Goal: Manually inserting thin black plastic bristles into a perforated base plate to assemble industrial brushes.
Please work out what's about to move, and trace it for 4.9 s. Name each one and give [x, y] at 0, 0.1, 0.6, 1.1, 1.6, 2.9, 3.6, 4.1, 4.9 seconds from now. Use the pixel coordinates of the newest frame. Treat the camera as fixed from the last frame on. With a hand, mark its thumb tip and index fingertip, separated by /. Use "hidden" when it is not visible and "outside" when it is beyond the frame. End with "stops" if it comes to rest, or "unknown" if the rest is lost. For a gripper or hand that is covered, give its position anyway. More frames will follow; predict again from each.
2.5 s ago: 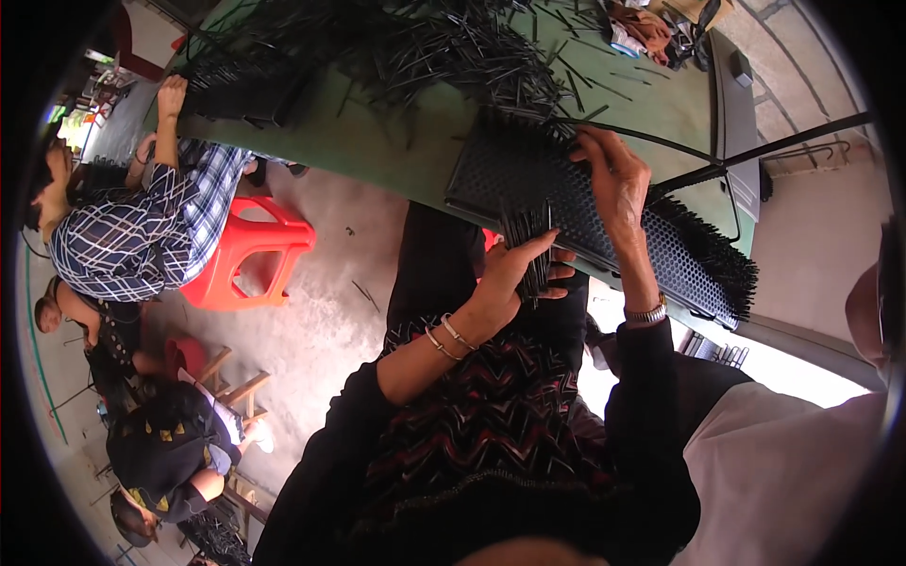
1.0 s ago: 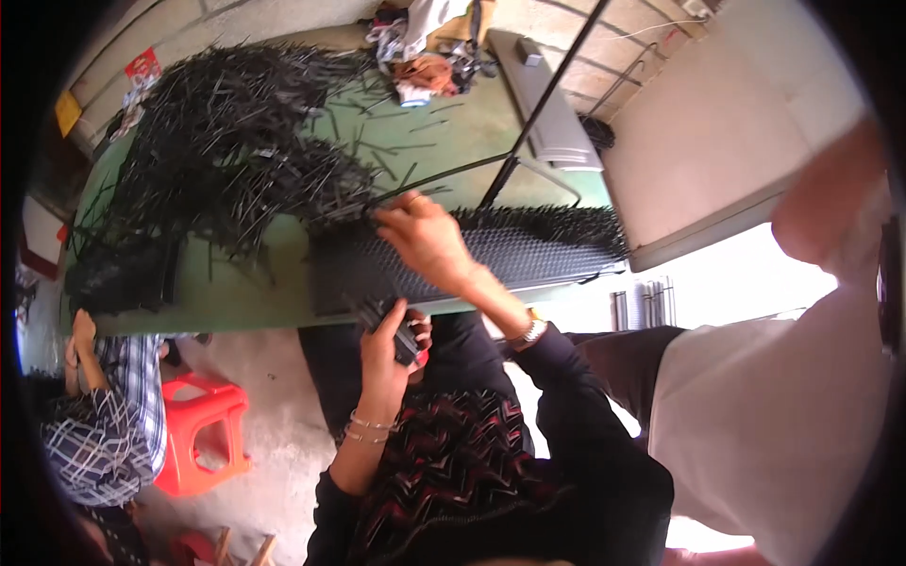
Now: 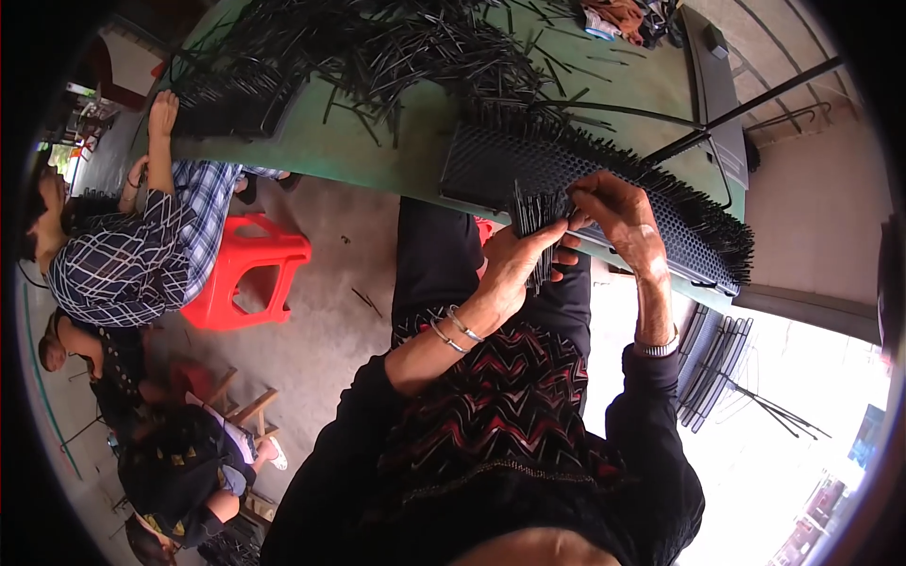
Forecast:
bundle of thin black plastic bristles: [538, 233] [526, 235] [531, 237] [528, 234] [525, 228] [527, 229] [529, 228] [526, 228] [491, 220]
left hand: [564, 219]/[566, 223] [552, 211]/[557, 216] [546, 217]/[558, 222] [544, 216]/[552, 224] [545, 212]/[551, 219] [548, 212]/[555, 221] [549, 212]/[553, 218] [550, 217]/[554, 221] [501, 198]/[514, 197]
right hand: [578, 195]/[573, 191] [594, 176]/[589, 172] [589, 129]/[591, 120] [578, 130]/[574, 119] [568, 152]/[568, 144] [568, 180]/[570, 175] [592, 137]/[594, 131] [557, 186]/[552, 183] [507, 96]/[508, 93]

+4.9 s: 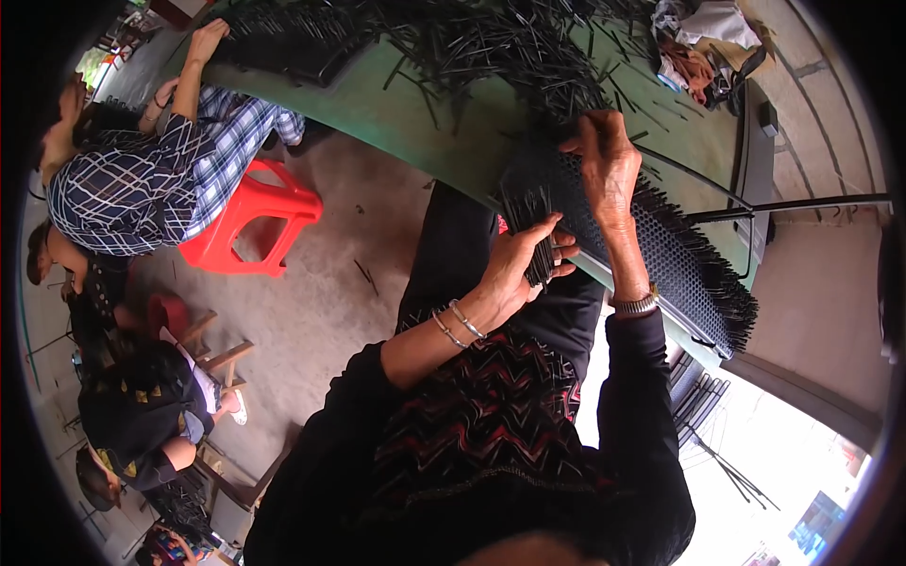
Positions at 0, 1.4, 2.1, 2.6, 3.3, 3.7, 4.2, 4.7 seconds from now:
bundle of thin black plastic bristles: [534, 235] [519, 221] [522, 217] [528, 232] [525, 226] [521, 222] [523, 221] [534, 233]
left hand: [551, 217]/[561, 218] [537, 202]/[542, 209] [545, 198]/[548, 206] [547, 208]/[558, 213] [546, 208]/[555, 217] [547, 204]/[554, 212] [552, 203]/[555, 211] [551, 212]/[562, 218]
right hand: [585, 122]/[586, 119] [557, 158]/[558, 152] [575, 182]/[568, 182] [598, 131]/[594, 123] [577, 131]/[573, 118] [571, 143]/[572, 128] [592, 173]/[588, 169] [609, 137]/[609, 131]

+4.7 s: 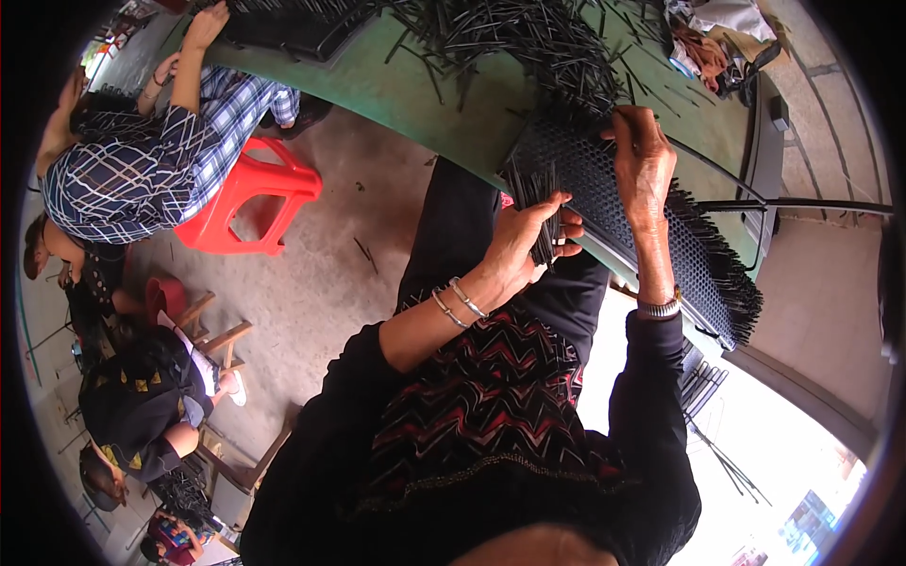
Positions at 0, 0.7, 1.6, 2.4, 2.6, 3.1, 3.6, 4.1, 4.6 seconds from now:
bundle of thin black plastic bristles: [539, 214] [538, 210] [541, 210] [547, 217] [546, 218] [549, 229] [553, 232] stops
left hand: [557, 193]/[569, 200] [564, 191]/[566, 207] [570, 197]/[570, 202] [575, 205]/[578, 209] [576, 209]/[580, 214] [579, 211]/[583, 220] [576, 216]/[586, 221] [570, 214]/[586, 221] [577, 217]/[583, 227]
right hand: [620, 118]/[619, 113] [600, 116]/[601, 106] [593, 141]/[603, 114] [593, 178]/[586, 176] [594, 186]/[588, 182] [642, 133]/[639, 127] [641, 130]/[638, 124] [637, 129]/[634, 122] [623, 132]/[619, 122]

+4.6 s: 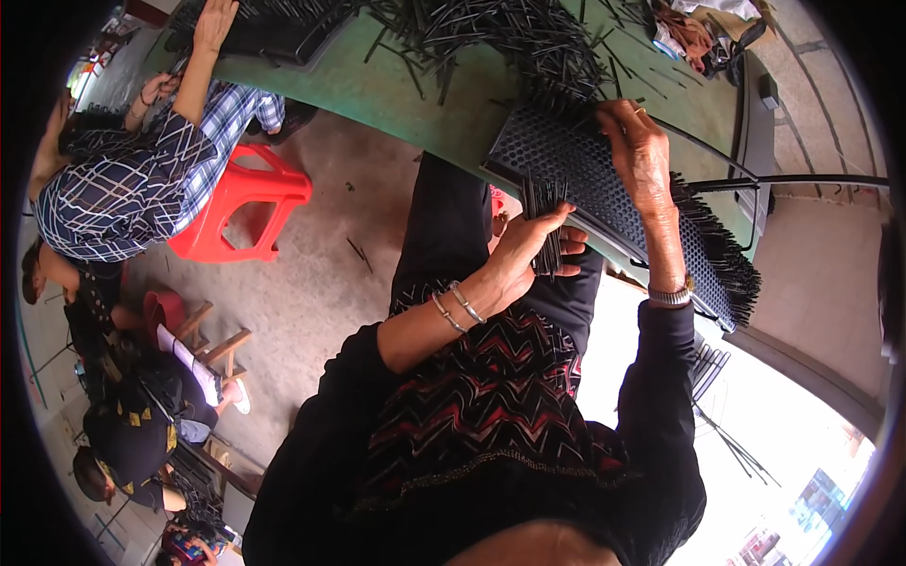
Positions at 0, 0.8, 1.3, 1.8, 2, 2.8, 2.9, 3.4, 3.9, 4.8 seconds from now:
left hand: [567, 205]/[574, 215] [574, 201]/[578, 219] [578, 201]/[581, 217] [581, 202]/[590, 213] [576, 206]/[584, 215] [580, 201]/[586, 217] [575, 199]/[583, 216] [578, 201]/[586, 217] [587, 204]/[591, 216] [584, 197]/[591, 206]
right hand: [609, 117]/[605, 107] [583, 175]/[583, 159] [596, 182]/[589, 180] [647, 137]/[646, 133] [643, 139]/[643, 135] [609, 133]/[607, 122] [613, 128]/[613, 118] [614, 131]/[611, 123] [610, 136]/[610, 121] [667, 167]/[665, 160]

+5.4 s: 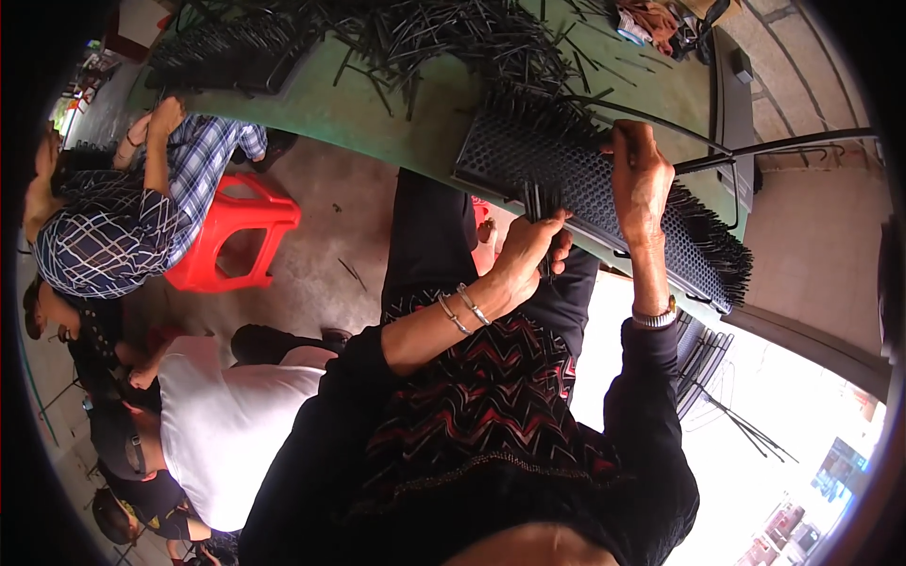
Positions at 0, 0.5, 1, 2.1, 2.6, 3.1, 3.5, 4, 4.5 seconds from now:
right hand: [620, 134]/[623, 126] [595, 139]/[592, 124] [603, 140]/[608, 125] [637, 145]/[635, 135] [611, 147]/[610, 128] [594, 188]/[595, 175] [606, 193]/[599, 190] [652, 160]/[653, 151] [626, 154]/[627, 142]

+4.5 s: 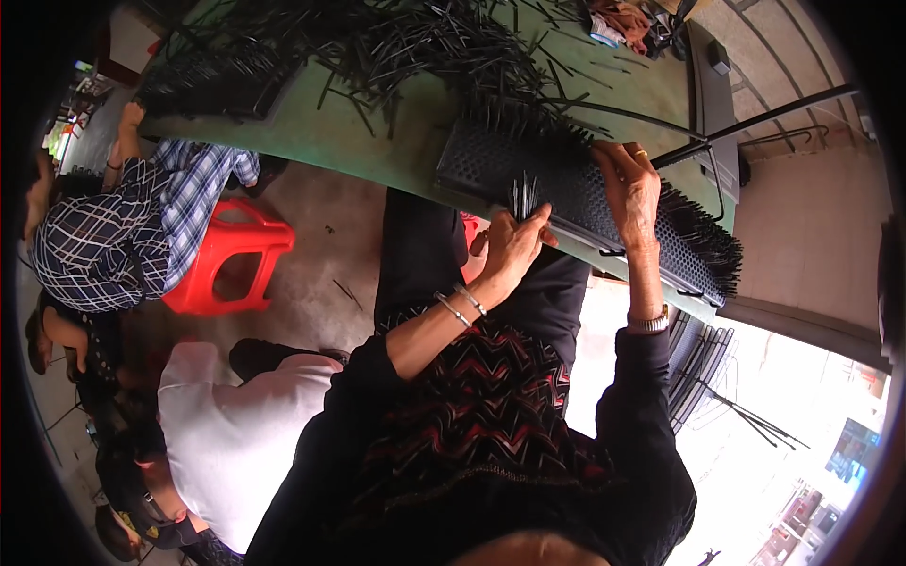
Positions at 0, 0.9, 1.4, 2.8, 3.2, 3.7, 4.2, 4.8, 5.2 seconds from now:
bundle of thin black plastic bristles: [525, 215] [557, 217] [558, 221] [551, 224] [553, 222] [553, 218] [559, 214] [563, 221] [553, 232]
left hand: [549, 206]/[545, 233] [583, 212]/[592, 230] [583, 215]/[587, 234] [573, 214]/[577, 226] [573, 213]/[579, 227] [577, 213]/[581, 229] [575, 212]/[578, 225] [578, 220]/[578, 232] [571, 218]/[579, 231]
right hand: [602, 155]/[602, 143] [587, 199]/[584, 200] [602, 189]/[592, 195] [630, 156]/[627, 144] [611, 153]/[613, 135] [596, 195]/[592, 192] [592, 198]/[586, 191] [603, 200]/[598, 200] [656, 164]/[654, 160]

